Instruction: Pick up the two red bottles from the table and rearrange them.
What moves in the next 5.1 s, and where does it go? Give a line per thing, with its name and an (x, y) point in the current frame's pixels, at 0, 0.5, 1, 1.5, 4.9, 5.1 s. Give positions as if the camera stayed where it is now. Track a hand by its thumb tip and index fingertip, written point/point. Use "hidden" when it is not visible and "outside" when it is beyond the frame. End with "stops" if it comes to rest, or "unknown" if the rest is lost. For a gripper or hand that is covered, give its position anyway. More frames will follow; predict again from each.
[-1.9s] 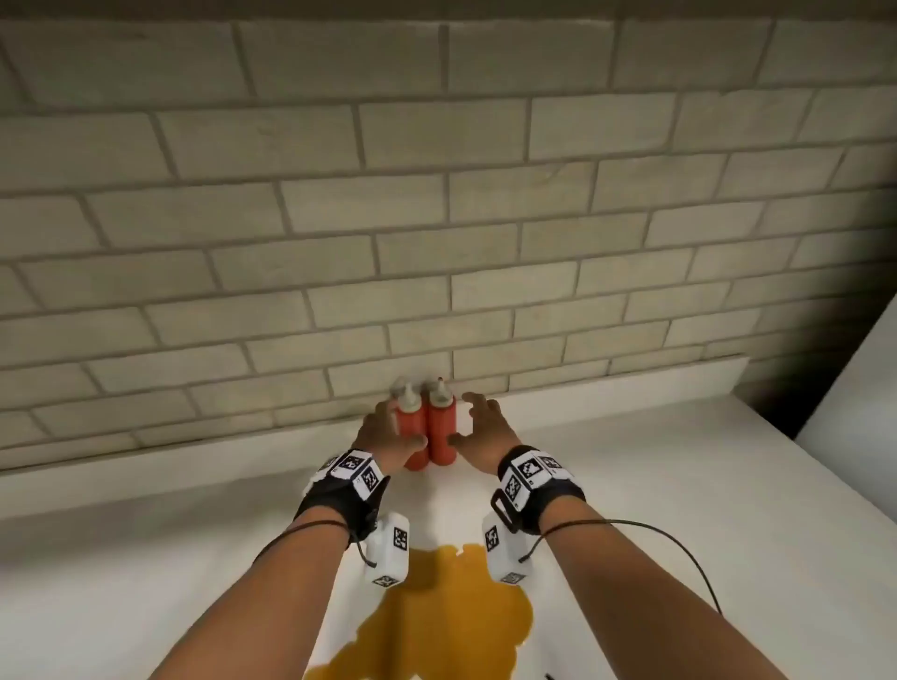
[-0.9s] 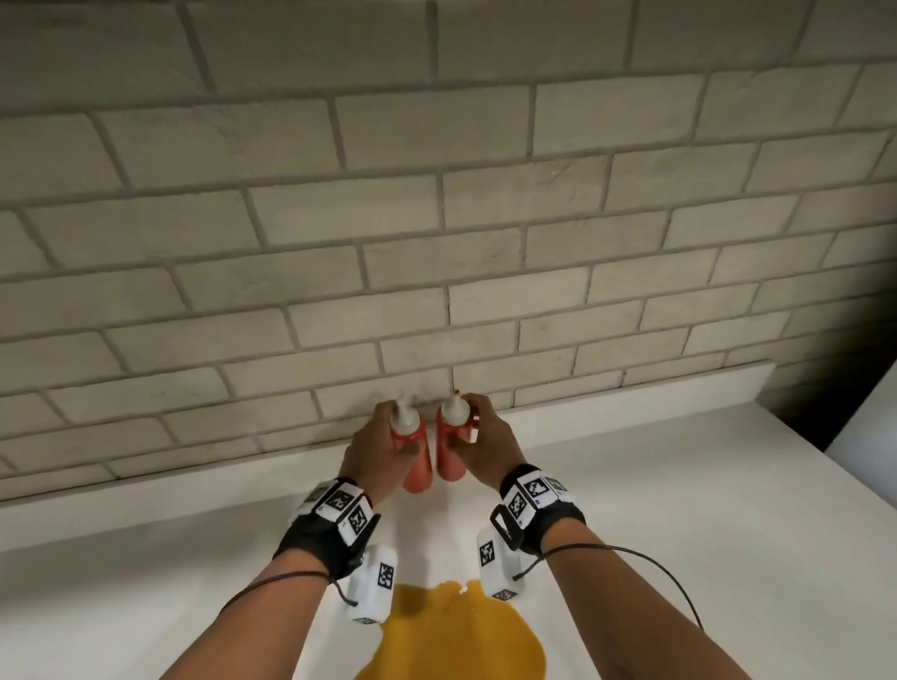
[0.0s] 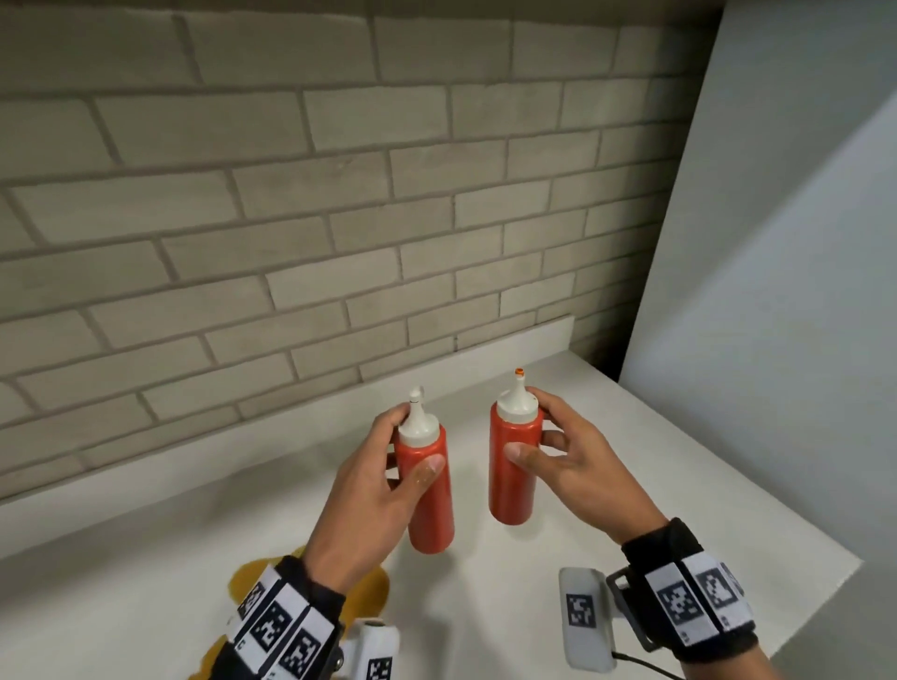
red squeeze bottle: (425, 480) (523, 406) (509, 359) (492, 354) (459, 377) (459, 377)
red squeeze bottle: (514, 457) (587, 376) (538, 344) (510, 352) hidden hidden
left hand: (438, 457)/(422, 405) (532, 392)/(512, 357) (518, 347)/(497, 324) (501, 346)/(479, 325) outside outside
right hand: (508, 447)/(516, 390) (580, 372)/(576, 332) (532, 342)/(528, 314) (504, 348)/(504, 329) outside/(198, 652) outside/(159, 652)

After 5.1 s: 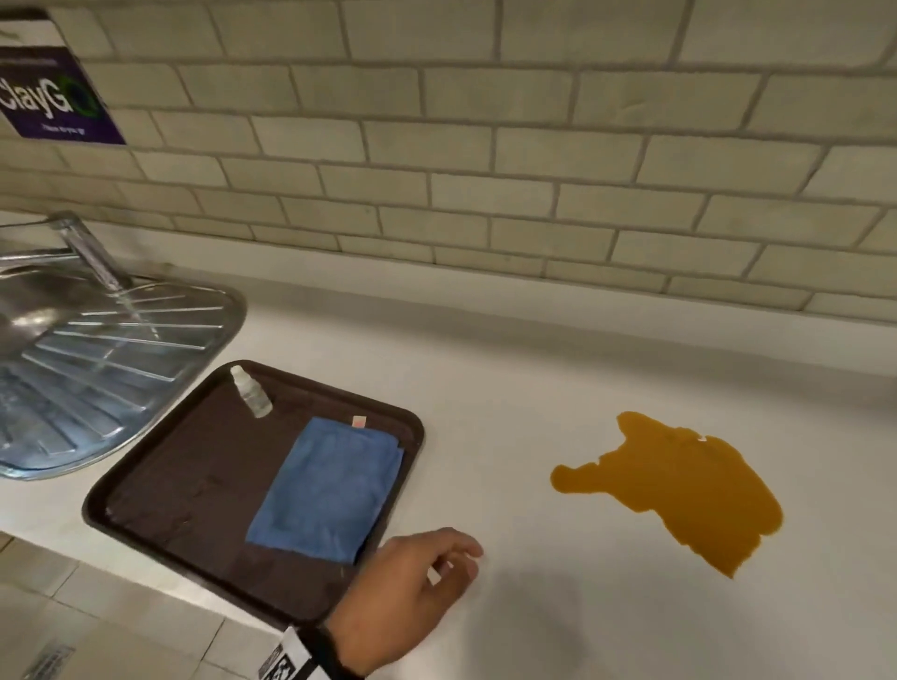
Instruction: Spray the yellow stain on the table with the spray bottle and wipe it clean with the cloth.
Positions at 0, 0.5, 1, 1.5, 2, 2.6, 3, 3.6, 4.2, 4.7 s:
small clear spray bottle: (251, 393) (251, 393) (251, 393) (258, 393) (305, 405) (558, 432) (628, 428) (729, 422) (685, 389) (610, 396)
blue cloth: (327, 489) (327, 489) (327, 489) (308, 496) (341, 518) outside outside outside (814, 672) outside
left hand: (476, 562)/(485, 556) (312, 417)/(320, 397) (255, 383)/(239, 345) (257, 389)/(259, 368) (300, 383)/(323, 349) (571, 445)/(590, 401) (710, 455)/(726, 426) (745, 433)/(758, 413) (702, 395)/(713, 374) (638, 399)/(637, 374)
right hand: (572, 516)/(626, 436) (365, 477)/(353, 463) (320, 454)/(342, 414) (330, 456)/(336, 449) (341, 487)/(358, 484) (627, 640)/(631, 606) outside/(745, 673) outside/(819, 639) (879, 641)/(844, 597) outside

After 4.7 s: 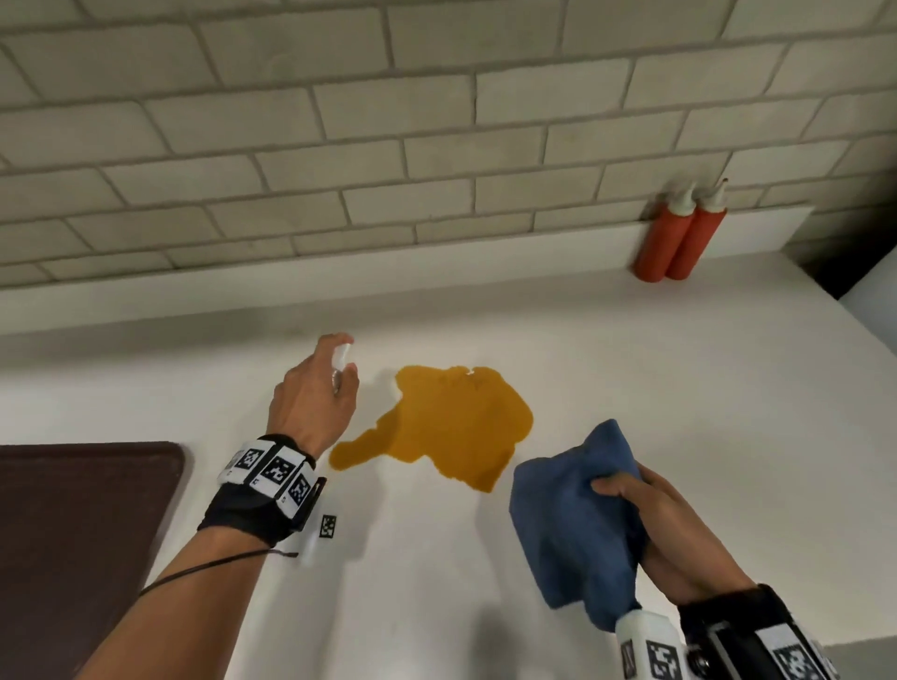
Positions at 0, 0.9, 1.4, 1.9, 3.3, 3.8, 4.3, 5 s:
small clear spray bottle: (339, 367) (364, 441) (357, 440) (343, 433) (339, 392) (332, 377) (434, 284) (404, 283)
blue cloth: (576, 522) (604, 495) (530, 482) (491, 536) (498, 368) (460, 392) (473, 403) (511, 371)
left hand: (352, 365)/(351, 339) (380, 437)/(376, 405) (378, 435)/(373, 404) (362, 432)/(358, 400) (355, 393)/(351, 361) (348, 381)/(344, 345) (439, 293)/(442, 275) (414, 291)/(418, 260)
right hand: (599, 483)/(579, 466) (624, 454)/(610, 434) (537, 469)/(529, 452) (544, 492)/(547, 470) (446, 372)/(464, 343) (416, 405)/(423, 372) (430, 418)/(445, 408) (466, 375)/(484, 343)

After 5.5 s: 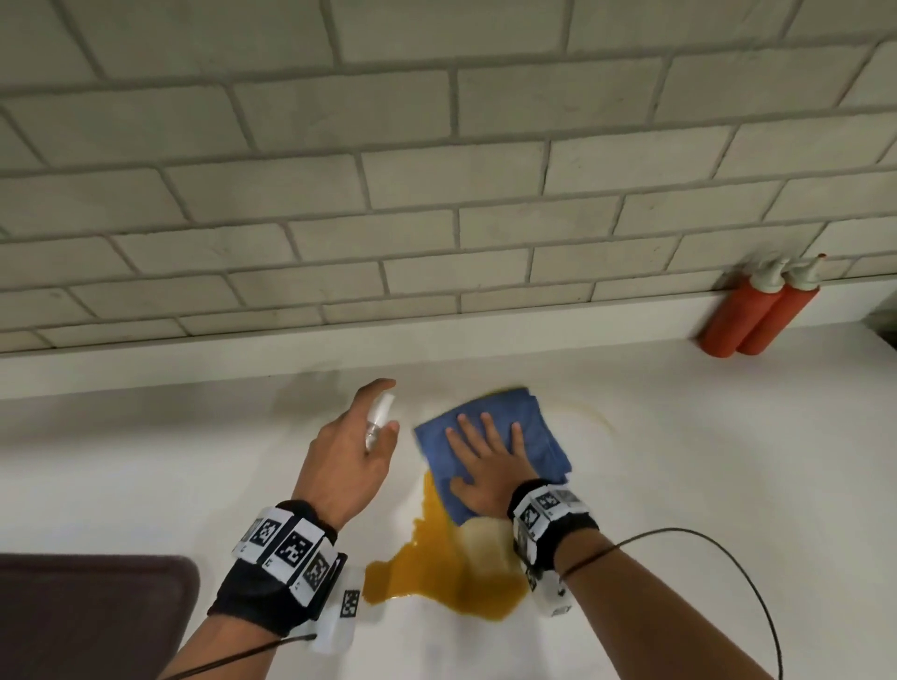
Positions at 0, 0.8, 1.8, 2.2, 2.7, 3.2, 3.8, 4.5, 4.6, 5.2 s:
small clear spray bottle: (378, 418) (385, 414) (398, 392) (435, 365) (514, 363) (441, 363) (350, 383) (395, 370) (403, 368) (362, 376)
blue cloth: (491, 451) (509, 423) (518, 428) (515, 517) (524, 525) (528, 500) (455, 454) (554, 469) (567, 447) (454, 446)
left hand: (394, 421)/(394, 380) (396, 418)/(395, 371) (409, 397)/(410, 362) (440, 372)/(442, 353) (516, 374)/(522, 353) (449, 373)/(455, 344) (365, 384)/(368, 354) (409, 373)/(412, 345) (417, 370)/(420, 339) (377, 381)/(377, 341)
right hand: (449, 473)/(452, 429) (461, 434)/(474, 395) (471, 441)/(481, 401) (466, 557)/(476, 509) (472, 566)/(484, 516) (476, 517)/(487, 464) (412, 481)/(417, 435) (507, 487)/(514, 439) (515, 458)/(528, 415) (412, 474)/(415, 429)

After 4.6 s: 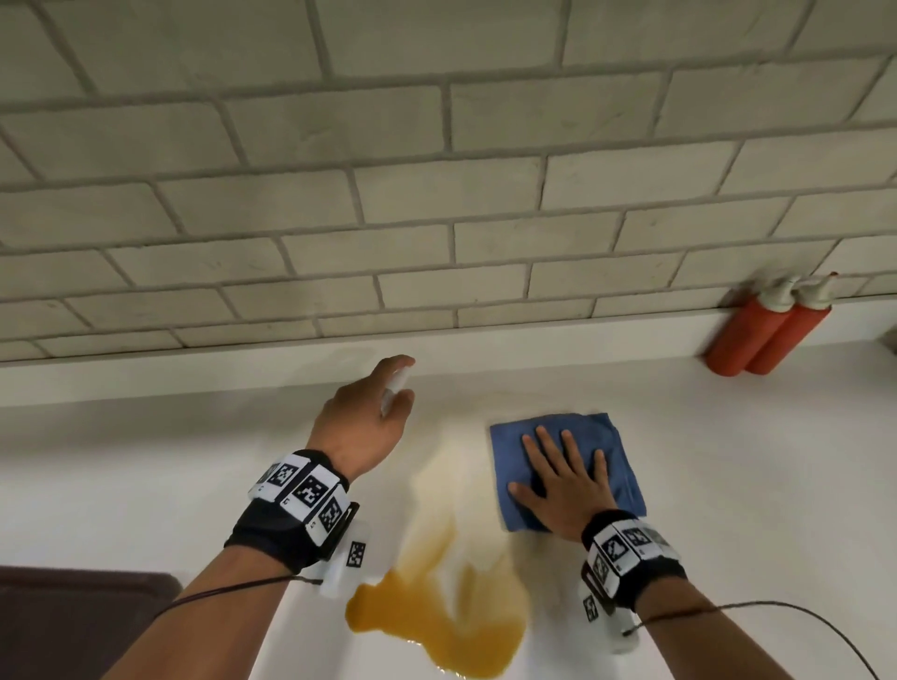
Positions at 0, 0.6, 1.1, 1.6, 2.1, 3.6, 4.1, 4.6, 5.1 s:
small clear spray bottle: (394, 387) (352, 394) (319, 443) (348, 451) (396, 438) (327, 405) (345, 429) (416, 529) (322, 652)
blue cloth: (565, 470) (448, 465) (499, 449) (471, 506) (542, 539) (437, 477) (549, 485) (607, 558) (530, 529)
left hand: (408, 389)/(412, 356) (367, 400)/(368, 358) (338, 442)/(339, 398) (364, 453)/(369, 408) (415, 446)/(414, 398) (348, 403)/(351, 368) (362, 433)/(370, 390) (436, 539)/(445, 482) (346, 650)/(341, 582)
right hand: (510, 481)/(525, 434) (403, 494)/(409, 446) (449, 464)/(461, 419) (422, 537)/(429, 481) (483, 562)/(496, 501) (390, 502)/(396, 459) (491, 487)/(514, 445) (540, 561)/(564, 507) (473, 560)/(479, 496)

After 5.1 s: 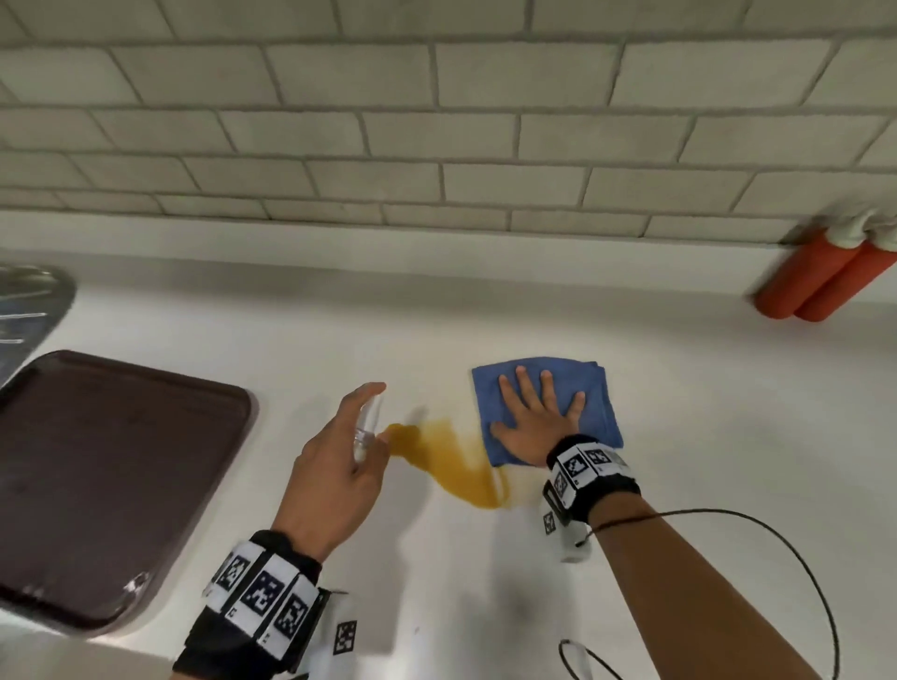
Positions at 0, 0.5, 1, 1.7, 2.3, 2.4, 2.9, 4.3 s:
small clear spray bottle: (366, 428) (271, 450) (233, 454) (332, 453) (377, 442) (377, 438) (325, 511) (266, 484)
blue cloth: (545, 409) (423, 437) (378, 476) (510, 470) (565, 446) (532, 483) (575, 491) (468, 467)
left hand: (383, 433)/(385, 383) (293, 455)/(287, 401) (252, 462)/(251, 408) (351, 460)/(357, 410) (397, 450)/(400, 400) (396, 443)/(396, 391) (341, 507)/(347, 478) (293, 483)/(294, 442)
right hand: (491, 423)/(505, 379) (374, 459)/(381, 417) (329, 509)/(339, 453) (450, 480)/(473, 432) (509, 452)/(527, 411) (481, 499)/(491, 452) (515, 498)/(535, 447) (410, 489)/(428, 439)

